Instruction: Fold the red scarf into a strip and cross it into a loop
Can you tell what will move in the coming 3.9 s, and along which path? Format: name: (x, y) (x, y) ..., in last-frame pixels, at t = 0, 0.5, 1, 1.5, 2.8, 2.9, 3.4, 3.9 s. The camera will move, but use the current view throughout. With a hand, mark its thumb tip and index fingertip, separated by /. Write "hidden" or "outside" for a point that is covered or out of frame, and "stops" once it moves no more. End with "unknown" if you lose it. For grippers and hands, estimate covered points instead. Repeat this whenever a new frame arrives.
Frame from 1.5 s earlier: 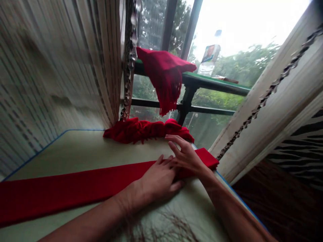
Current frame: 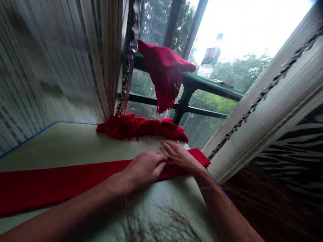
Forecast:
red scarf folded into a strip: (126, 171) (126, 175) (126, 175) (112, 181) (116, 177) (115, 177) (125, 175) (123, 175)
left hand: (164, 166)/(168, 165) (122, 182)/(129, 162) (127, 183)/(127, 162) (70, 183)/(82, 165) (44, 158)/(51, 146) (68, 159)/(73, 146) (118, 177)/(125, 161) (45, 142)/(57, 137)
right hand: (162, 145)/(158, 146) (136, 170)/(136, 153) (127, 181)/(126, 159) (129, 177)/(132, 159) (128, 176)/(131, 156) (128, 176)/(131, 156) (130, 176)/(130, 156) (134, 165)/(131, 154)

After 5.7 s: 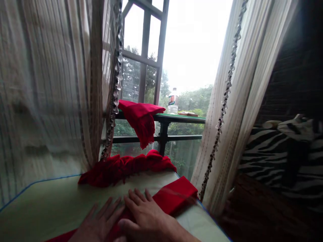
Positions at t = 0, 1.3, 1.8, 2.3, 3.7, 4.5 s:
right hand: (120, 232)/(120, 198) (127, 221)/(127, 193) (126, 226)/(126, 197) (123, 233)/(125, 200) (122, 233)/(125, 200) (123, 230)/(126, 198)

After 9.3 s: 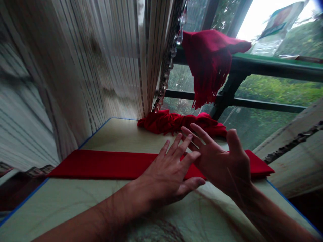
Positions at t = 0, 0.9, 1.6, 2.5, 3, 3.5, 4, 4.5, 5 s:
left hand: (204, 186)/(200, 154) (199, 180)/(200, 153) (184, 171)/(181, 151) (178, 162)/(179, 151) (178, 170)/(177, 152) (180, 173)/(177, 154) (181, 178)/(179, 154) (182, 178)/(177, 151) (184, 178)/(179, 151)
right hand: (234, 129)/(193, 125) (238, 127)/(194, 124) (181, 160)/(175, 143) (180, 161)/(178, 145) (180, 159)/(179, 146) (181, 159)/(179, 145) (180, 161)/(176, 146) (178, 172)/(173, 149) (177, 172)/(174, 148)

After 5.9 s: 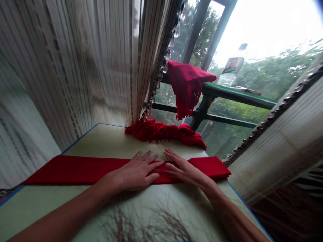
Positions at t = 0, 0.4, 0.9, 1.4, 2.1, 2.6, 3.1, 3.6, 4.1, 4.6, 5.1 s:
red scarf folded into a strip: (155, 171) (155, 171) (155, 171) (155, 171) (153, 174) (149, 176) (147, 170) (150, 166) stops
left hand: (160, 176)/(164, 162) (162, 177)/(161, 158) (162, 177)/(160, 158) (161, 181)/(160, 161) (161, 180)/(161, 161) (86, 166)/(91, 156) unknown
right hand: (166, 165)/(163, 152) (162, 168)/(160, 154) (165, 166)/(164, 152) (165, 168)/(165, 155) (164, 169)/(164, 156) (188, 171)/(186, 155) (188, 165)/(187, 152) (158, 159)/(158, 149) (158, 164)/(159, 152) stops

